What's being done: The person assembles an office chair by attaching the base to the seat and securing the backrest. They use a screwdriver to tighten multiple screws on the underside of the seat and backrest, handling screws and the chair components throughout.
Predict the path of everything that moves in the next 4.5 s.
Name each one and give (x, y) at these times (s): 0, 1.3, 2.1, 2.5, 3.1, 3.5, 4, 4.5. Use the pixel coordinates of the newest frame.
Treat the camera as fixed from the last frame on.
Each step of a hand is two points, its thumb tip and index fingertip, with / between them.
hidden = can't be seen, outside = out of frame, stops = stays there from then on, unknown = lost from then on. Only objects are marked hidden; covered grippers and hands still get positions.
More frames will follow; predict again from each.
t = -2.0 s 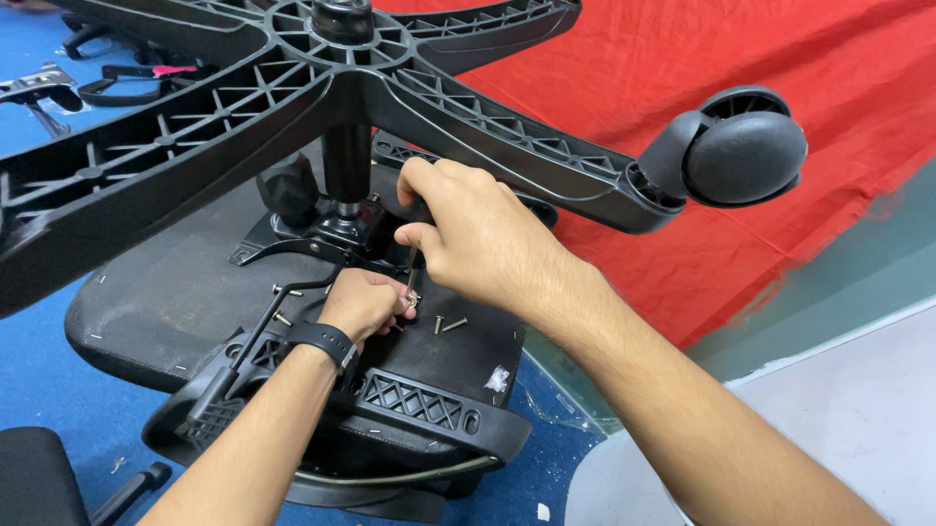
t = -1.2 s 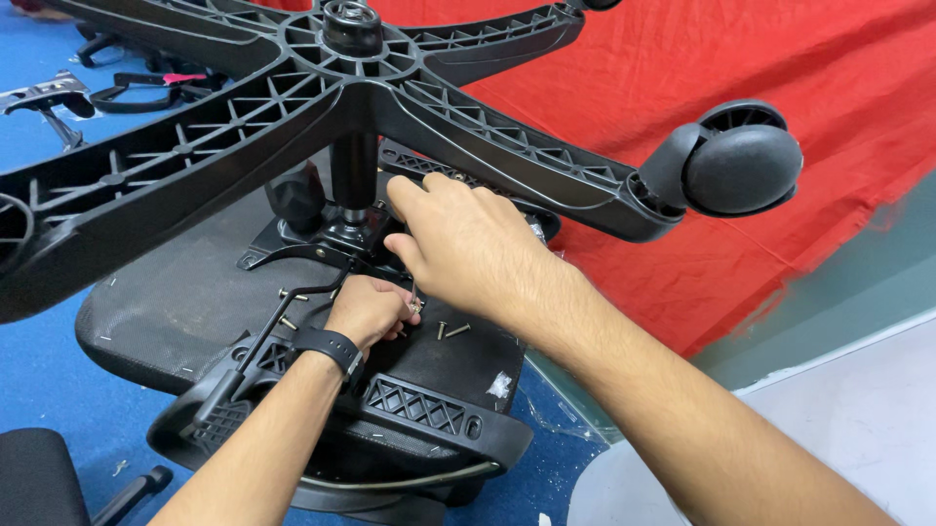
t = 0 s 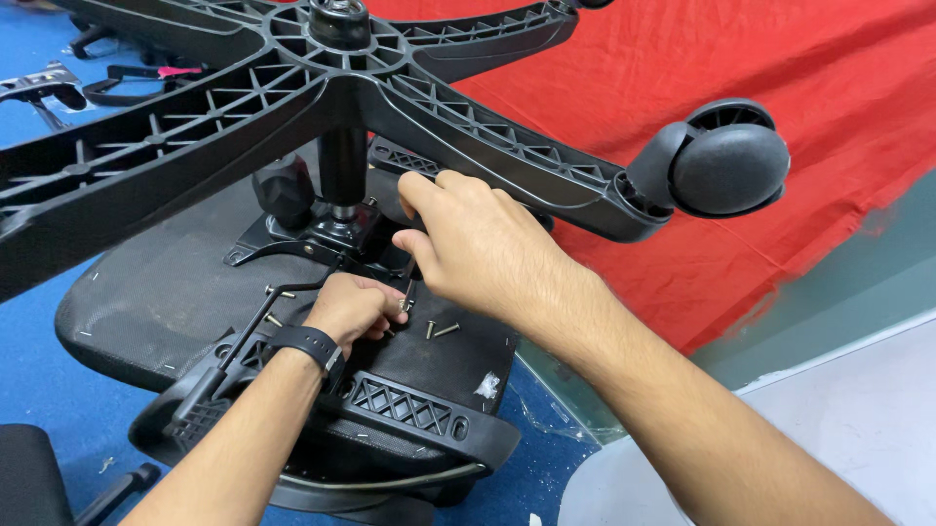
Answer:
right hand: (401, 242)/(419, 209) (362, 238)/(414, 209) (373, 215)/(424, 201) (373, 225)/(395, 201) (370, 231)/(404, 205) (388, 221)/(405, 203) (390, 225)/(406, 203) (389, 220)/(398, 203)

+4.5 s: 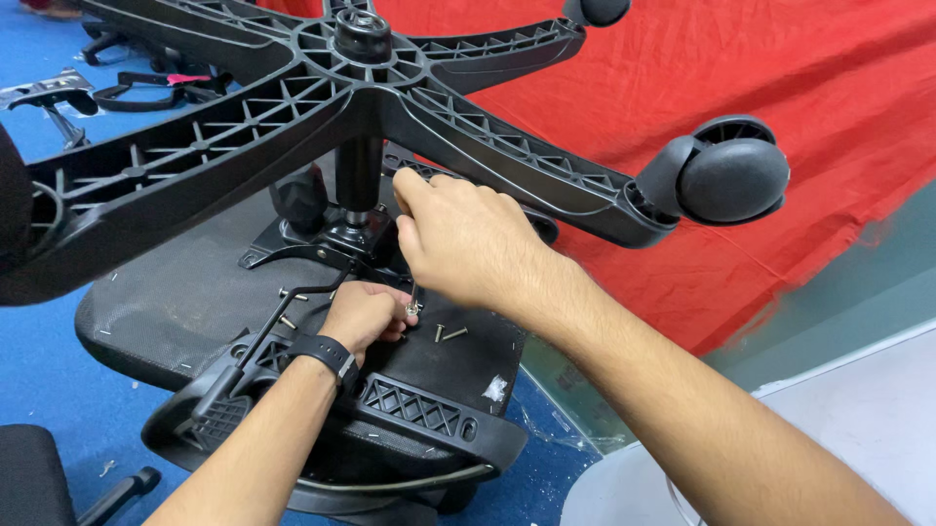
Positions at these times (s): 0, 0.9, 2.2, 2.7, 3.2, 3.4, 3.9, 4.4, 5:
black-handled screwdriver: (418, 263) (416, 262) (409, 268) (405, 278) (408, 277) hidden hidden hidden (396, 273)
right hand: (402, 222)/(410, 205) (407, 229)/(415, 211) (376, 240)/(413, 218) (368, 241)/(411, 225) (366, 236)/(417, 226) (373, 225)/(393, 202) (375, 224)/(399, 206) (371, 229)/(404, 210) (364, 223)/(415, 225)

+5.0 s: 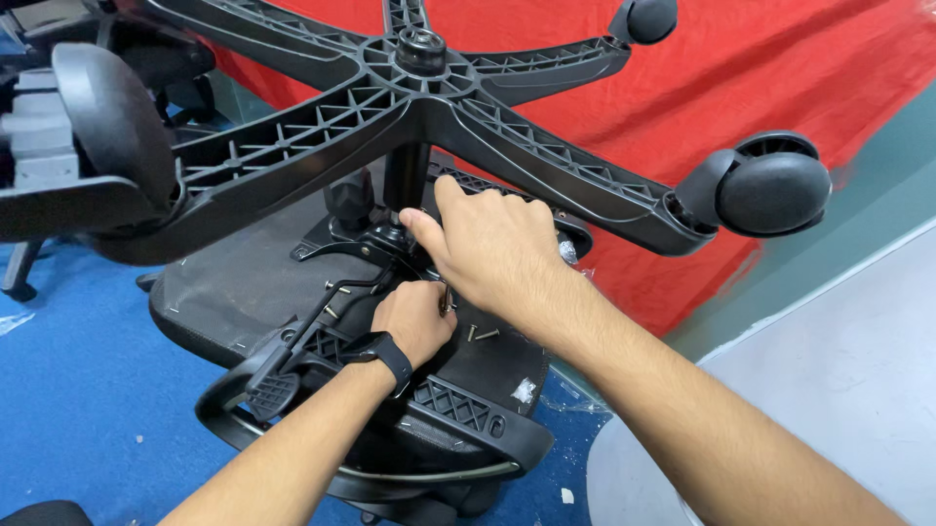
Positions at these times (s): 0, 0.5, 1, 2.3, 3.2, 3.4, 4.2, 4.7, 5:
right hand: (417, 227)/(462, 225) (419, 227)/(462, 221) (429, 228)/(458, 217) (416, 225)/(439, 206) (423, 219)/(434, 200) (407, 238)/(443, 221) (424, 223)/(430, 209) (411, 230)/(430, 216) (426, 227)/(436, 209)

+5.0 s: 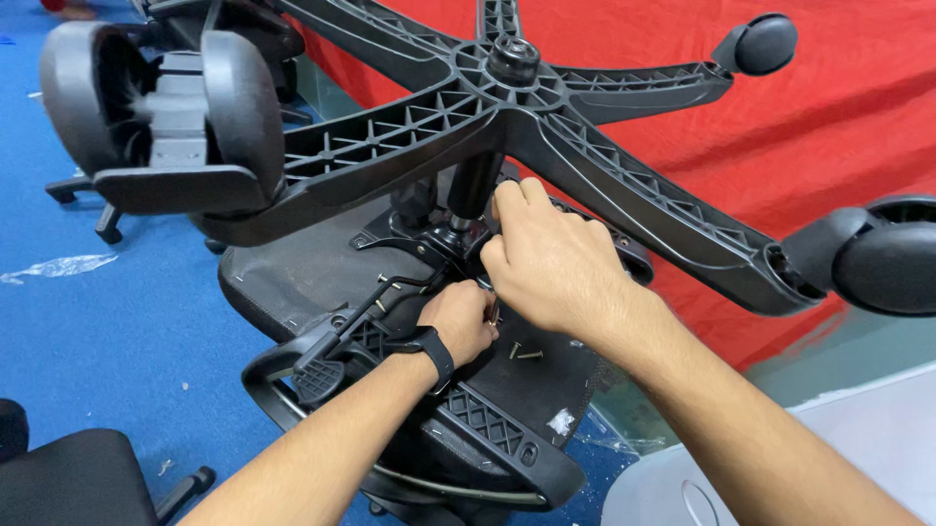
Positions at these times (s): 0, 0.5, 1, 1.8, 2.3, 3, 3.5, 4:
right hand: (495, 236)/(508, 219) (476, 230)/(494, 218) (480, 234)/(503, 229) (491, 239)/(522, 222) (493, 249)/(533, 250) (476, 252)/(526, 246) (498, 251)/(526, 229) (492, 251)/(525, 240)

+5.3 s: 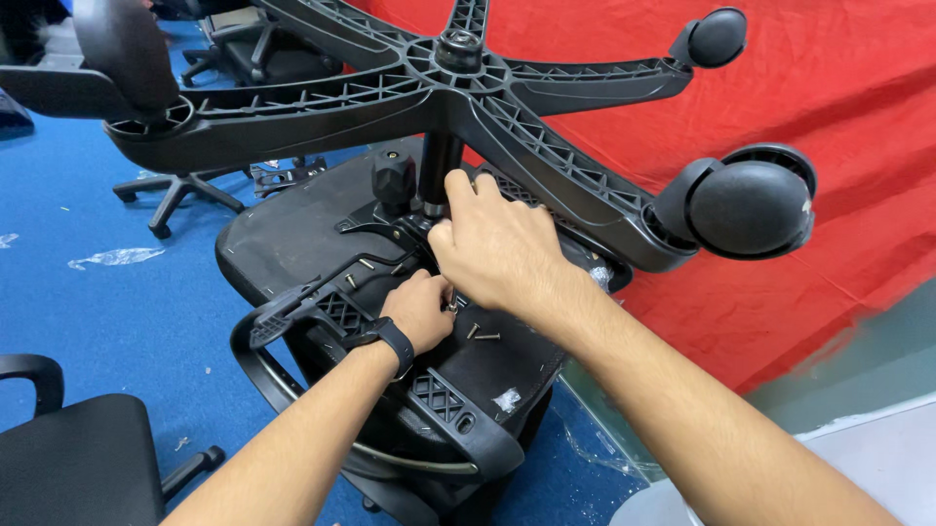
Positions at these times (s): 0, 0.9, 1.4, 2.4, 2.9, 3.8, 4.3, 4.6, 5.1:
black-handled screwdriver: (455, 263) (442, 259) (423, 243) (447, 246) (440, 252) (452, 268) (459, 276) (443, 283) (434, 308)
black office chair with five-leg wheeled base: (433, 215) (414, 211) (390, 193) (403, 196) (399, 198) (363, 202) (391, 220) (404, 229) (395, 237)
left hand: (448, 313)/(446, 303) (443, 313)/(445, 301) (439, 324)/(445, 296) (445, 321)/(448, 298) (445, 325)/(448, 281) (429, 330)/(437, 304) (439, 337)/(437, 319) (431, 346)/(440, 317) (423, 296)/(431, 297)
right hand: (446, 223)/(464, 205) (426, 211)/(450, 201) (416, 198)/(447, 198) (437, 212)/(479, 219) (438, 223)/(474, 230) (390, 227)/(434, 217) (464, 239)/(508, 242) (440, 245)/(483, 251) (449, 292)/(482, 307)

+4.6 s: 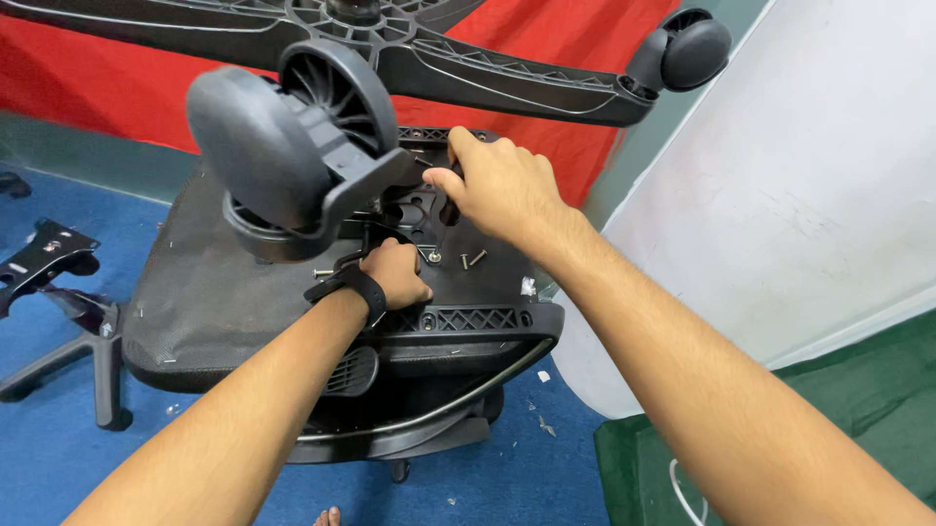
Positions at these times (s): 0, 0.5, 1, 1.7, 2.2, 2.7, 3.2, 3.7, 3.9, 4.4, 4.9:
black-handled screwdriver: (450, 209) (486, 215) (442, 220) (453, 220) (559, 192) (607, 187) (604, 181) (579, 222) (551, 231) (438, 218) (334, 201)
black office chair with five-leg wheeled base: (366, 197) (375, 202) (344, 211) (357, 201) (412, 170) (433, 168) (433, 168) (433, 168) (433, 168) (373, 187) (353, 198)
silver screw: (477, 257) (477, 257) (477, 257) (477, 257) (477, 257) (487, 248) (498, 238) (510, 227) (491, 235) (413, 243) hidden
left hand: (425, 297)/(411, 271) (397, 258)/(401, 255) (410, 293)/(406, 279) (414, 288)/(411, 266) (430, 267)/(414, 252) (488, 243)/(480, 233) (529, 236)/(523, 227) (514, 230)/(506, 225) (488, 237)/(484, 231) (422, 248)/(403, 239) (365, 267)/(361, 271)
right hand: (431, 177)/(464, 162) (498, 189)/(520, 188) (467, 195)/(486, 201) (487, 218)/(456, 220) (593, 177)/(570, 182) (639, 174)/(606, 188) (624, 181)/(614, 194) (577, 258)/(586, 252) (552, 270)/(562, 269) (426, 255)/(432, 261) (340, 255)/(360, 273)

